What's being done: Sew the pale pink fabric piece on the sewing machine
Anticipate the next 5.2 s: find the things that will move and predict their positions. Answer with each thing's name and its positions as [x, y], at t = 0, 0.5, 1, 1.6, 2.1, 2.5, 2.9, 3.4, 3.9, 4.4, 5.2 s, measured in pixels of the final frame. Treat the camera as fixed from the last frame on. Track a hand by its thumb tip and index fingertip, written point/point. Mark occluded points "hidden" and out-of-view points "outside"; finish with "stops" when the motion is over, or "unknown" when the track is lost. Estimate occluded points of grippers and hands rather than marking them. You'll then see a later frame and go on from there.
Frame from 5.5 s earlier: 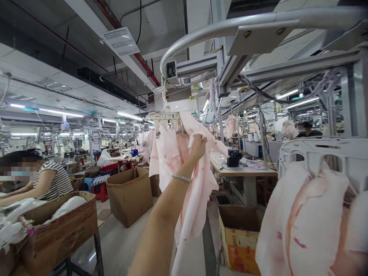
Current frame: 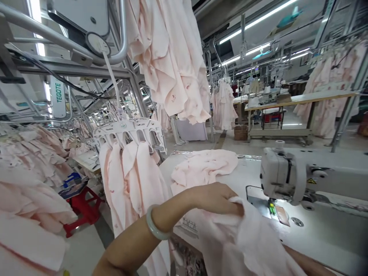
pale pink ruffled fabric piece: [241, 242] [296, 243] [236, 238] [232, 232] [222, 219] [219, 221] [221, 214] [223, 211] [221, 206] [220, 206] [218, 211]
left hand: [223, 171]/[222, 179] [239, 187]/[237, 191] [239, 240]/[246, 244] [267, 242]/[268, 226] [265, 237]/[272, 228] [263, 224]/[272, 218] [261, 221]/[273, 217] [261, 230]/[282, 231] [259, 216]/[277, 219] [262, 219]/[277, 225] [259, 211]/[272, 213]

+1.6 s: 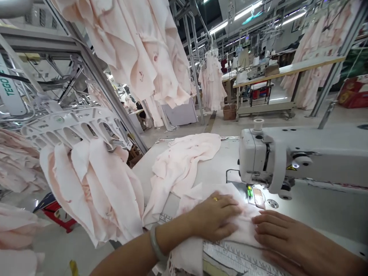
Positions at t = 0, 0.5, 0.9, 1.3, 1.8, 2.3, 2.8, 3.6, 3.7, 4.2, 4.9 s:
pale pink ruffled fabric piece: [207, 222] [199, 210] [196, 212] [197, 205] [199, 201] [197, 197] [197, 196] [196, 201] [195, 201] [191, 220] [213, 242]
left hand: [240, 230]/[244, 212] [240, 223]/[248, 211] [238, 210]/[248, 201] [237, 207]/[249, 201] [236, 216]/[256, 215] [235, 201]/[253, 202] [238, 204]/[253, 209] [237, 196]/[249, 195] [236, 194]/[248, 194] [198, 167]/[204, 162] [250, 233]/[238, 209]
right hand: [261, 253]/[253, 247] [260, 234]/[243, 210] unknown

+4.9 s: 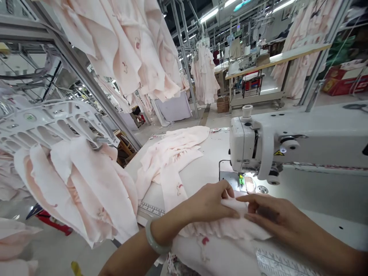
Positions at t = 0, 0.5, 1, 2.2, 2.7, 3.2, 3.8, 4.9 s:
pale pink ruffled fabric piece: [207, 230] [216, 223] [213, 223] [209, 208] [208, 203] [206, 195] [206, 193] [226, 220]
left hand: [241, 219]/[230, 197] [241, 192]/[237, 186] [237, 205]/[246, 198] [231, 195]/[243, 198] [232, 195]/[242, 198] [228, 186]/[240, 185] [226, 184]/[238, 181] [234, 234]/[219, 209]
right hand: [246, 210]/[235, 197] [252, 209]/[245, 210] [253, 207]/[239, 196] [264, 200]/[247, 201] [256, 203]/[249, 207] unknown

